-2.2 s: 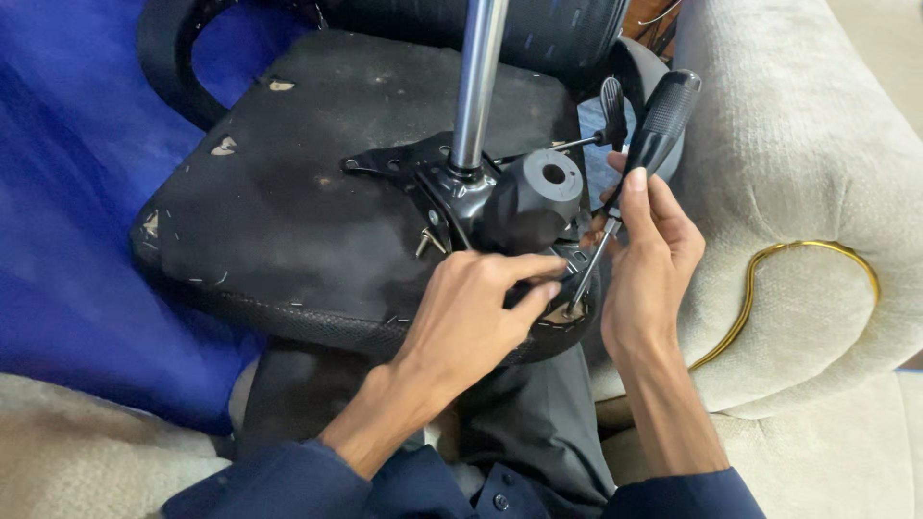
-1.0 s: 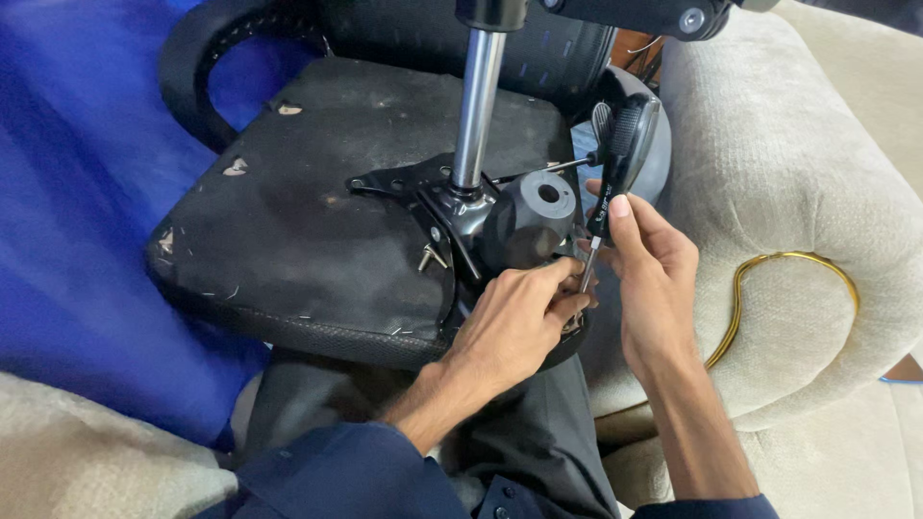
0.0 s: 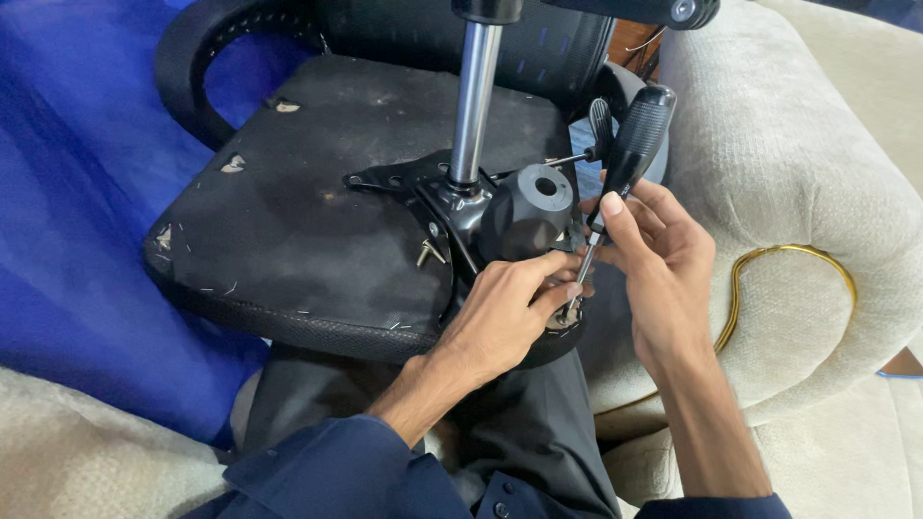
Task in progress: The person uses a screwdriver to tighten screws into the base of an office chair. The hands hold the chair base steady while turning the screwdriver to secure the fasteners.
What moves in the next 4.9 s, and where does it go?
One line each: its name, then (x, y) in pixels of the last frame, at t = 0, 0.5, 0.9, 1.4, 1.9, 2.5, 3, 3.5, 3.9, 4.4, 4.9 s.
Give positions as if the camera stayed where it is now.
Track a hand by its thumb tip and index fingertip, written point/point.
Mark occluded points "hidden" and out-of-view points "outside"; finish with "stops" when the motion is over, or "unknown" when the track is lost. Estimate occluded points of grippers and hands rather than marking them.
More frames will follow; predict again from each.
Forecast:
black-handled screwdriver: (617, 185) (622, 189) (606, 192) (616, 192) (604, 187) (604, 192) (608, 197) (595, 215) (613, 216) (606, 208) (602, 202)
left hand: (576, 285)/(585, 269) (584, 291)/(577, 274) (582, 278)/(588, 265) (586, 280)/(584, 269) (588, 275)/(588, 262) (577, 275)/(586, 258) (594, 278)/(588, 261) (592, 292)/(598, 278) (601, 296)/(592, 276) (598, 290)/(592, 277) (585, 285)/(591, 271)
right hand: (611, 201)/(602, 183) (604, 203)/(605, 181) (621, 197)/(589, 179) (619, 203)/(602, 187) (598, 200)/(584, 180) (612, 210)/(595, 180) (590, 212)/(608, 187) (618, 188)/(582, 191) (620, 194)/(626, 168) (625, 192)/(591, 212) (617, 192)/(592, 186)

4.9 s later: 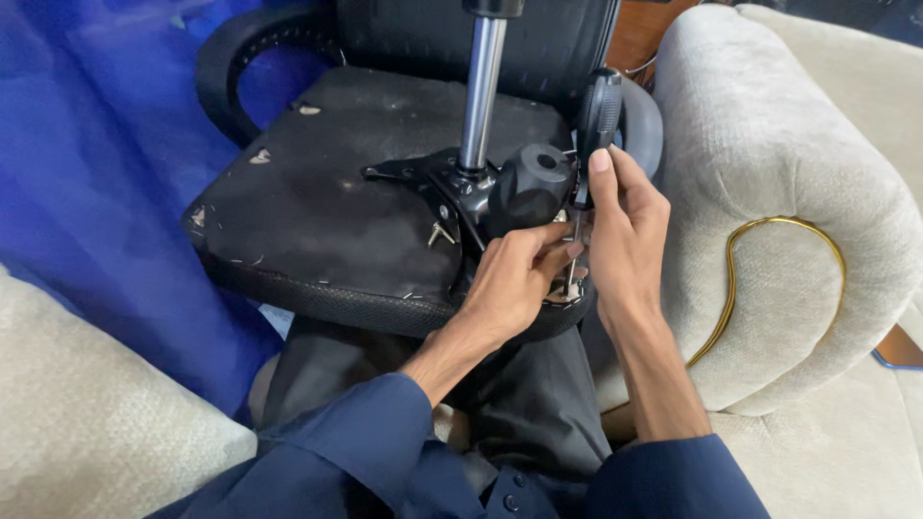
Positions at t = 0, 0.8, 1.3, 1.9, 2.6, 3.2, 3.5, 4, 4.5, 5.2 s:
left hand: (575, 246)/(581, 236) (577, 243)/(580, 233) (585, 241)/(572, 230) (577, 227)/(550, 267) (578, 238)/(586, 241) (579, 238)/(583, 230) (579, 240)/(585, 234) (576, 234)/(588, 220) (581, 240)/(579, 232) (579, 243)/(579, 240)
right hand: (601, 154)/(579, 153) (581, 161)/(600, 138) (573, 169)/(574, 163) (597, 160)/(572, 170) (596, 161)/(565, 178) (591, 161)/(558, 157) (585, 154)/(563, 156) (593, 159)/(565, 152) (588, 158)/(578, 154) (583, 168)/(582, 142)

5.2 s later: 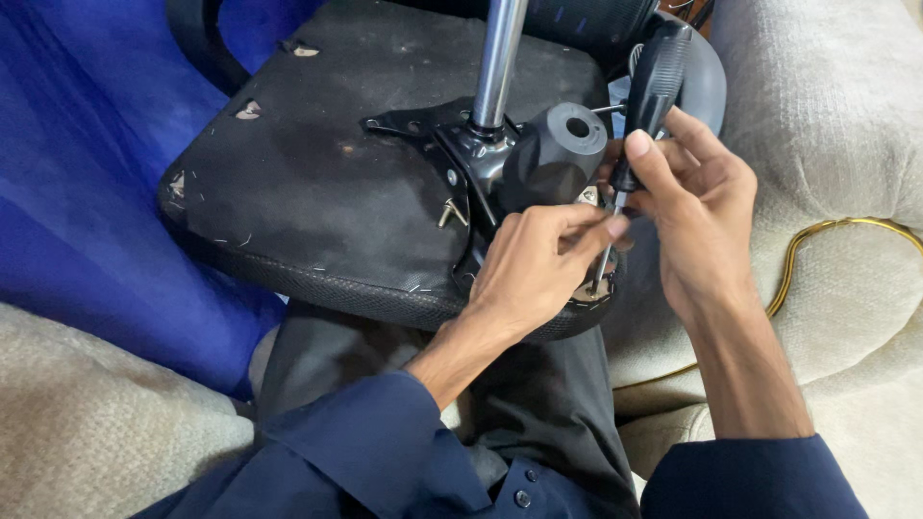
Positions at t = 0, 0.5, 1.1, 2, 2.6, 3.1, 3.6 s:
left hand: (621, 230)/(619, 225) (636, 243)/(615, 223) (623, 229)/(613, 210) (628, 238)/(613, 220) (630, 234)/(617, 217) (631, 233)/(630, 209) (629, 245)/(615, 225)
right hand: (636, 141)/(636, 109) (631, 140)/(629, 107) (669, 130)/(634, 138) (630, 138)/(618, 132) (650, 126)/(623, 120) (664, 131)/(640, 105) (649, 132)/(608, 129)

